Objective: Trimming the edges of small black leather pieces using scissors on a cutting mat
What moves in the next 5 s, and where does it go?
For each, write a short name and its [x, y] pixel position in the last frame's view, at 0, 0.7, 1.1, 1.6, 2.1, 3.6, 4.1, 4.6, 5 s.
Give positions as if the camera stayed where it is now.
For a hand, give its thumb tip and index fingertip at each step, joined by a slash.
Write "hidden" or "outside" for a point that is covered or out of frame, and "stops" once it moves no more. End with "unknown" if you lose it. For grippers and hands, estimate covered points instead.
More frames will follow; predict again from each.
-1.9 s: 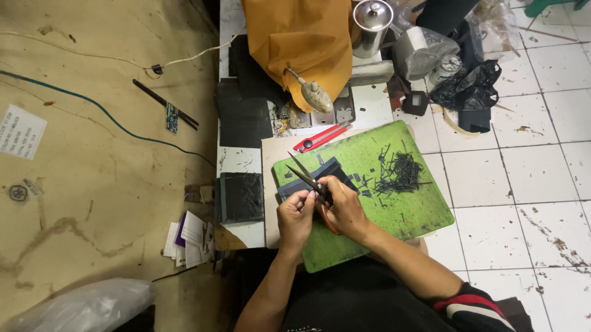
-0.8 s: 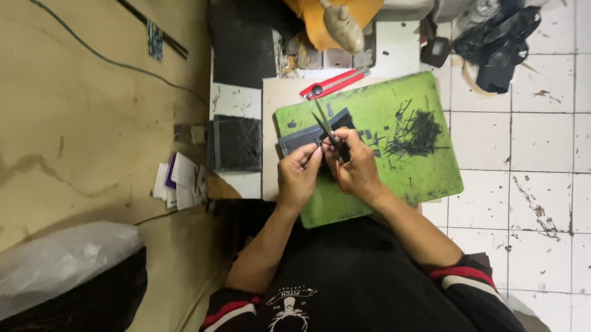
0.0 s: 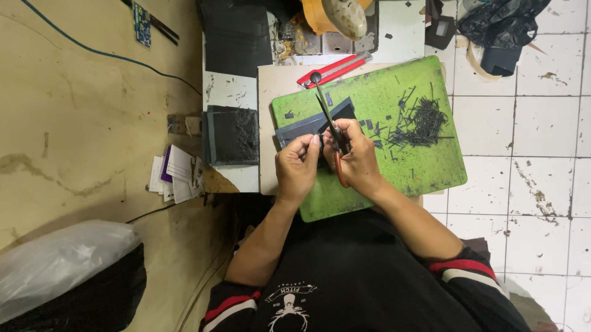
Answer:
large scissors with red-brown handles: [335, 136] [337, 133] [350, 183] [347, 192] [345, 183] [356, 180] stops
black leather piece with grey edges: [323, 148] [324, 147] [333, 124] [342, 123] [349, 122] [354, 118] [356, 119] [359, 120] [362, 121]
left hand: [317, 139]/[322, 137] [314, 136]/[318, 134] [296, 129]/[298, 129] [301, 129]/[304, 129] [308, 128]/[311, 129] [312, 130]/[316, 128] [314, 133]/[319, 132] [316, 133]/[320, 135] [318, 131]/[323, 132]
right hand: [325, 140]/[329, 131] [324, 137]/[328, 126] [365, 180]/[339, 196] [365, 188]/[338, 206] [357, 178]/[333, 194] [373, 173]/[349, 194] [376, 170]/[347, 193] [370, 171]/[347, 192] [366, 173]/[347, 192]

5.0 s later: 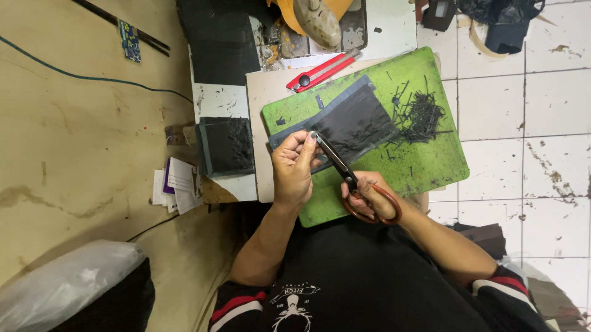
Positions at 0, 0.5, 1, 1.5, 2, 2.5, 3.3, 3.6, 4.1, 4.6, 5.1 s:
large scissors with red-brown handles: [350, 181] [351, 180] [354, 178] [410, 141] [439, 106] [447, 104] [454, 101] [463, 101] [455, 101] [401, 112] [396, 122]
black leather piece with grey edges: [353, 123] [356, 123] [360, 126] [359, 128] [383, 131] [388, 124] [392, 121] [398, 118] [392, 117] [254, 115] [226, 139]
left hand: [309, 136]/[314, 137] [311, 138]/[319, 139] [320, 135]/[327, 136] [322, 130]/[328, 131] [334, 123]/[344, 120] [350, 133]/[356, 129] [348, 143]/[356, 118] [361, 147]/[359, 116] [344, 127]/[355, 125] [227, 136]/[230, 134] [215, 165]/[192, 174]
right hand: [360, 176]/[343, 196] [365, 171]/[342, 194] [363, 172]/[348, 194] [411, 143]/[387, 153] [408, 120]/[423, 111] [412, 114]/[430, 108] [417, 111]/[435, 105] [423, 110]/[444, 104] [417, 109]/[437, 102] [367, 126]/[382, 113] [364, 135]/[379, 121]

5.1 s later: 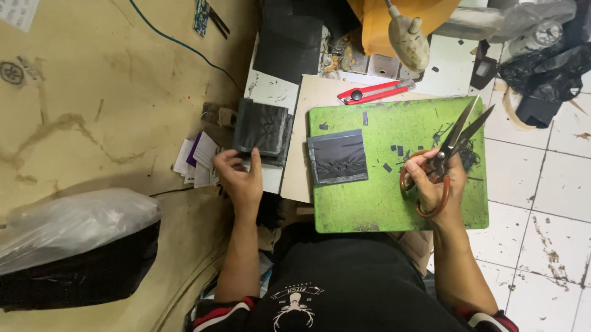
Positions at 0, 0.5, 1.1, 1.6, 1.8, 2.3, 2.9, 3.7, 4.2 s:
large scissors with red-brown handles: [441, 157] [442, 166] [437, 170] [443, 171] [444, 172] [439, 170] [436, 172] [449, 175] [433, 180]
black leather piece with grey edges: [338, 157] [338, 157] [354, 160] [355, 162] [355, 162] [355, 162] [355, 162] [355, 162] [349, 163]
left hand: [254, 151]/[231, 153] [279, 148]/[242, 127] [353, 147]/[334, 126] [402, 156]/[402, 133] [379, 140]/[375, 122] [351, 134]/[349, 120] [338, 131]/[343, 133] [360, 156]/[372, 142] [355, 162]/[336, 129]
right hand: [407, 160]/[424, 152] [406, 171]/[422, 162] [409, 173]/[421, 163] [416, 176]/[426, 167] [418, 177]/[428, 168] [413, 177]/[423, 168] [412, 176]/[421, 165] [419, 178]/[432, 168] [405, 182]/[419, 176]

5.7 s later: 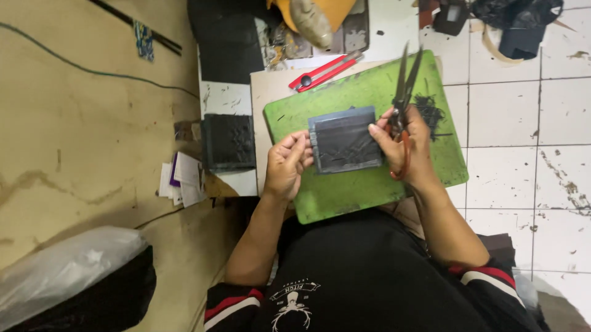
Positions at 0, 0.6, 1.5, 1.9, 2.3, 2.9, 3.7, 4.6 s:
large scissors with red-brown handles: [401, 113] [380, 101] [329, 156] [333, 151] [343, 140] [341, 145] [349, 137] [343, 137]
black leather piece with grey edges: [345, 140] [333, 135] [327, 128] [328, 128] [332, 128] [335, 124] [336, 124] [335, 118]
left hand: [303, 139]/[309, 133] [308, 159]/[307, 150] [318, 161]/[316, 151] [318, 157]/[320, 153] [319, 158]/[323, 154] [323, 158]/[326, 156] [326, 153]/[328, 144] [322, 145]/[328, 139]
right hand: [372, 125]/[384, 116] [352, 115]/[366, 106] [319, 159]/[325, 150] [324, 157]/[326, 148] [329, 155]/[331, 141] [331, 154]/[334, 144] [335, 153]/[337, 135] [328, 139]/[335, 132]

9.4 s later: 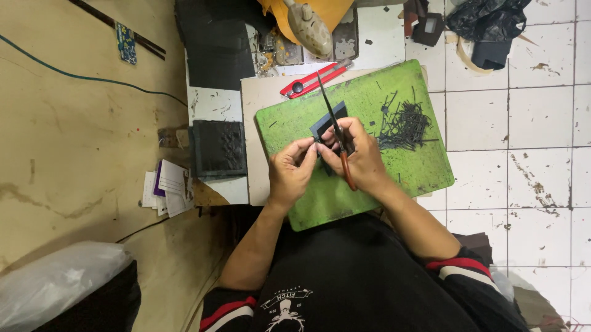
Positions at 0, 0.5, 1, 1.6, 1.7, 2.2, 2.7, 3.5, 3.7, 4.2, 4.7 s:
large scissors with red-brown handles: [339, 136] [334, 137] [329, 142] [326, 145] [326, 144] [335, 137] [340, 132] [351, 153] [341, 194] [336, 194] [332, 188]
black leather piece with grey edges: [329, 127] [329, 126] [329, 126] [329, 125] [329, 125] [325, 132] [323, 137] [317, 129] [326, 124] stops
left hand: [312, 149]/[315, 141] [314, 148]/[317, 141] [311, 150]/[315, 143] [310, 151]/[319, 149] [310, 151]/[318, 150] [315, 148]/[318, 143] [312, 145]/[316, 141] [285, 131]/[290, 130] [287, 128]/[292, 128] [290, 133]/[295, 133] [294, 132]/[300, 133]
right hand: [319, 148]/[330, 133] [320, 144]/[327, 133] [319, 149]/[328, 138] [321, 150]/[324, 139] [321, 150]/[324, 139] [320, 142]/[326, 134] [324, 140]/[330, 127] [347, 157]/[337, 160] [366, 190]/[334, 204] [358, 185]/[328, 205] [354, 181]/[322, 199]

